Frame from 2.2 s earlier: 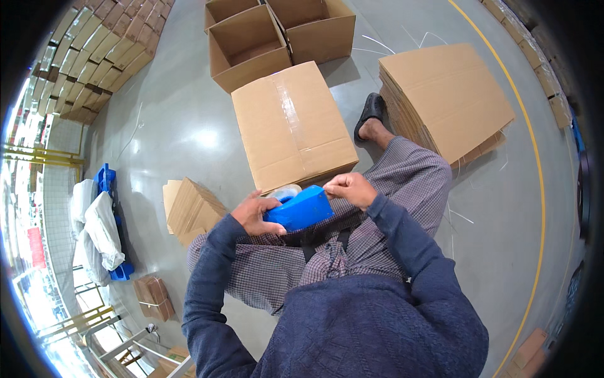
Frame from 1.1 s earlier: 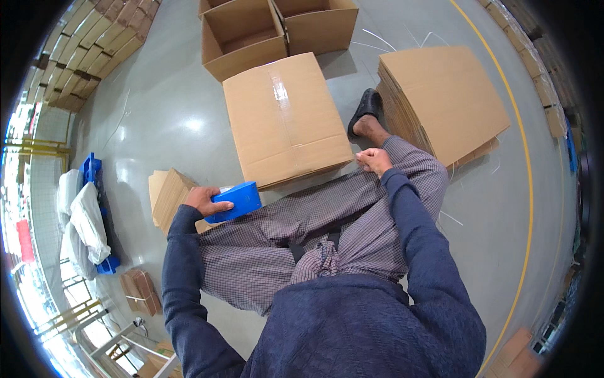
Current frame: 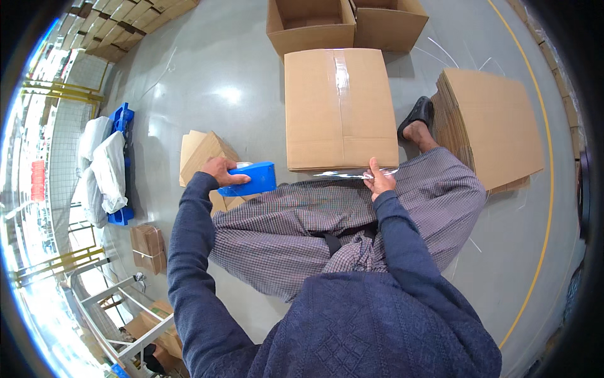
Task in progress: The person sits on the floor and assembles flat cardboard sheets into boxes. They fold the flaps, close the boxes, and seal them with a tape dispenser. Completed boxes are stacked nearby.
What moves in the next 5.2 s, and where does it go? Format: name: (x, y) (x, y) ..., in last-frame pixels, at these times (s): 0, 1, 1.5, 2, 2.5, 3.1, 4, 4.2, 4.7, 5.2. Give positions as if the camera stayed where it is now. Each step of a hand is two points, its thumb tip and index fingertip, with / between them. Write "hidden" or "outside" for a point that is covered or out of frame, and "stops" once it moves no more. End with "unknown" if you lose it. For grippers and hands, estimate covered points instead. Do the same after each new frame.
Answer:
blue tape dispenser: (247, 179) (255, 128) (339, 105) (342, 112) (342, 112) (342, 112) (342, 112) (342, 112) (372, 154) (351, 159)
taped cardboard box: (341, 111) (341, 111) (341, 111) (341, 111) (340, 110) (340, 110) (347, 128) (349, 150) (355, 138) (348, 150)
left hand: (249, 179)/(234, 174) (257, 129)/(246, 134) (336, 131)/(338, 120) (334, 170)/(334, 162) (301, 166)/(294, 155) (333, 171)/(324, 167) (324, 176)/(305, 172) (325, 205)/(312, 193) (367, 160)/(358, 133) (342, 182)/(346, 168)
right hand: (371, 158)/(373, 165) (369, 163)/(365, 172) (358, 173)/(362, 170) (357, 170)/(357, 163) (395, 165)/(402, 153) (362, 169)/(372, 165) (390, 170)/(403, 165) (395, 200)/(406, 187) (400, 146)/(404, 119) (385, 165)/(378, 134)

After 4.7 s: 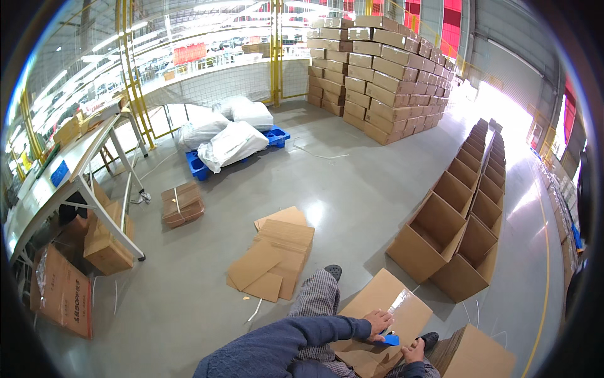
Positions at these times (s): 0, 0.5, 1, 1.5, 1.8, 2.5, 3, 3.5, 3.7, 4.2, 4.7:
blue tape dispenser: (387, 337) (373, 330) (387, 311) (391, 318) (389, 318) (349, 242) (354, 242) (355, 243) (354, 248) (352, 267) (375, 313)
left hand: (381, 338)/(392, 320) (354, 337)/(365, 332) (364, 316)/(380, 312) (365, 322)/(384, 316) (370, 322)/(382, 314) (353, 243)/(342, 231) (361, 245)/(352, 230) (361, 248)/(353, 234) (361, 252)/(351, 240) (354, 267)/(346, 259) (356, 319)/(363, 315)
right hand: (399, 350)/(416, 337) (386, 350)/(399, 330) (392, 341)/(401, 327) (410, 335)/(402, 329) (403, 331)/(399, 326) (443, 320)/(443, 318) (438, 319)/(439, 317) (434, 319)/(436, 317) (430, 320)/(431, 318) (416, 328)/(415, 332) (417, 314)/(418, 313)

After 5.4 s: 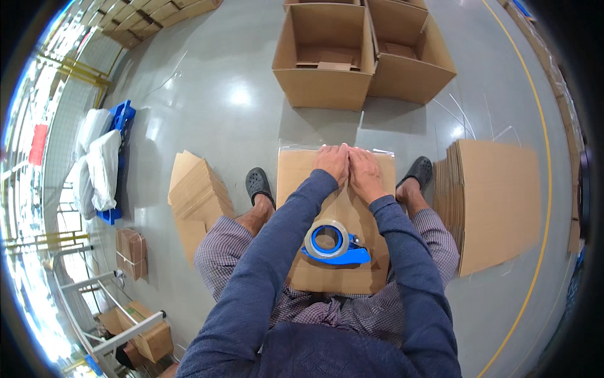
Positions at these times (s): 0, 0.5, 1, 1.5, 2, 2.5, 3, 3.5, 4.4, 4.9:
blue tape dispenser: (334, 246) (334, 246) (334, 246) (334, 246) (334, 246) (334, 246) (348, 229) (345, 233) (205, 279) (266, 279)
taped cardboard box: (336, 219) (336, 219) (341, 218) (337, 219) (341, 214) (346, 202) (352, 196) (350, 200) (362, 198) (366, 192)
left hand: (346, 155)/(343, 150) (305, 142)/(289, 128) (282, 146)/(267, 131) (287, 140)/(288, 136) (291, 172)/(282, 167) (304, 211)/(293, 197) (347, 241)/(347, 235) (342, 242)/(343, 238) (224, 277)/(217, 274) (282, 288)/(279, 281)
right hand: (350, 163)/(348, 151) (375, 150)/(393, 137) (395, 150)/(397, 157) (392, 145)/(387, 150) (399, 181)/(396, 181) (406, 209)/(394, 206) (406, 209)/(404, 213) (406, 216)/(400, 215) (412, 219)/(410, 217) (416, 223)/(415, 221)

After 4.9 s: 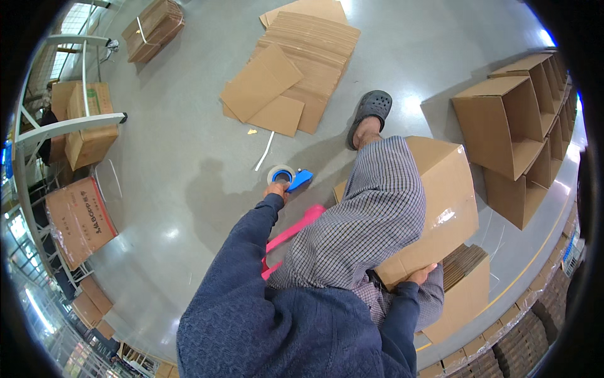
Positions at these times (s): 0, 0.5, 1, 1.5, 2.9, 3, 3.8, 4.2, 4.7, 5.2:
taped cardboard box: (429, 208) (429, 210) (423, 218) (407, 200) (487, 287) (477, 256) (445, 184) (443, 177) (449, 191) (447, 186)
small cardboard insert: (261, 83) (261, 83) (267, 78) outside (444, 110) (441, 111) (464, 174) (422, 198) (422, 198) (418, 189)
left hand: (287, 197)/(288, 187) (292, 108)/(278, 87) (286, 83)/(285, 79) outside (416, 142)/(417, 143) (413, 142)/(412, 142) (425, 196)/(419, 194) (408, 181)/(406, 178) (408, 192)/(407, 185) (402, 207)/(401, 198)
right hand: (435, 263)/(428, 257) (438, 266)/(427, 261) (435, 265)/(425, 259) (409, 262)/(395, 252) (446, 284)/(466, 285) (447, 280)/(464, 290) (415, 238)/(412, 237) (411, 234)/(406, 231) (420, 243)/(426, 247) (392, 195)/(409, 197)

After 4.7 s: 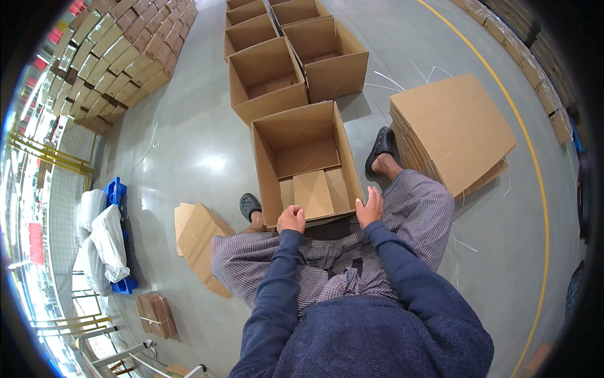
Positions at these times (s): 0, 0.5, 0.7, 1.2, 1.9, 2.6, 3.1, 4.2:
taped cardboard box: (307, 167) (306, 168) (309, 171) (309, 166) (322, 162) (336, 176) (357, 148) (352, 108)
small cardboard insert: (312, 195) (312, 196) (313, 197) (312, 181) (361, 119) stops
left hand: (300, 210)/(298, 209) (310, 219)/(306, 217) (313, 217)/(310, 216) (317, 217)/(313, 213) (293, 205)/(295, 207) (298, 210)/(275, 194) (309, 194)/(305, 186) (299, 216)/(295, 210)
right hand: (358, 198)/(368, 189) (323, 213)/(335, 192) (327, 218)/(333, 211) (325, 199)/(334, 190) (320, 226)/(332, 226) (390, 193)/(397, 194) (362, 198)/(369, 202) (365, 125)/(370, 126)

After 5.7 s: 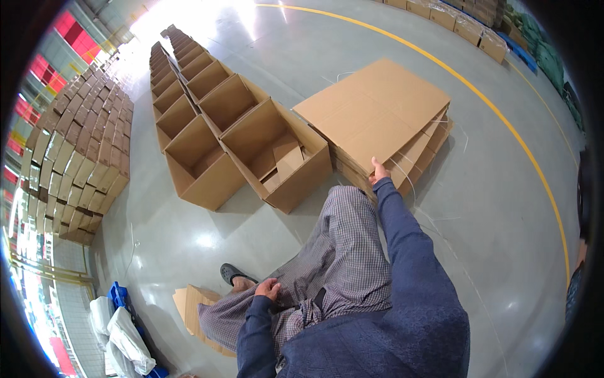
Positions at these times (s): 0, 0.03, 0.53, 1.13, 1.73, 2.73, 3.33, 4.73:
large flattened cardboard sheet: (373, 112) (373, 110) (390, 91) (308, 196) (286, 230) (231, 156) (223, 157) (142, 352)
white plastic straps: hidden hidden (457, 189) (457, 189) (457, 189) (457, 189) (382, 99) outside
left hand: (280, 285)/(276, 280) (280, 284)/(276, 280) (283, 270)/(280, 265) (249, 255)/(250, 237) (174, 315)/(173, 279) (135, 293)/(138, 270) (135, 285)/(139, 269) outside
right hand: (372, 158)/(374, 169) (374, 153)/(376, 163) (419, 140)/(418, 138) (334, 298)/(321, 288) (323, 286)/(299, 287) (383, 162)/(389, 141) (393, 150)/(394, 150) (368, 212)/(366, 212)

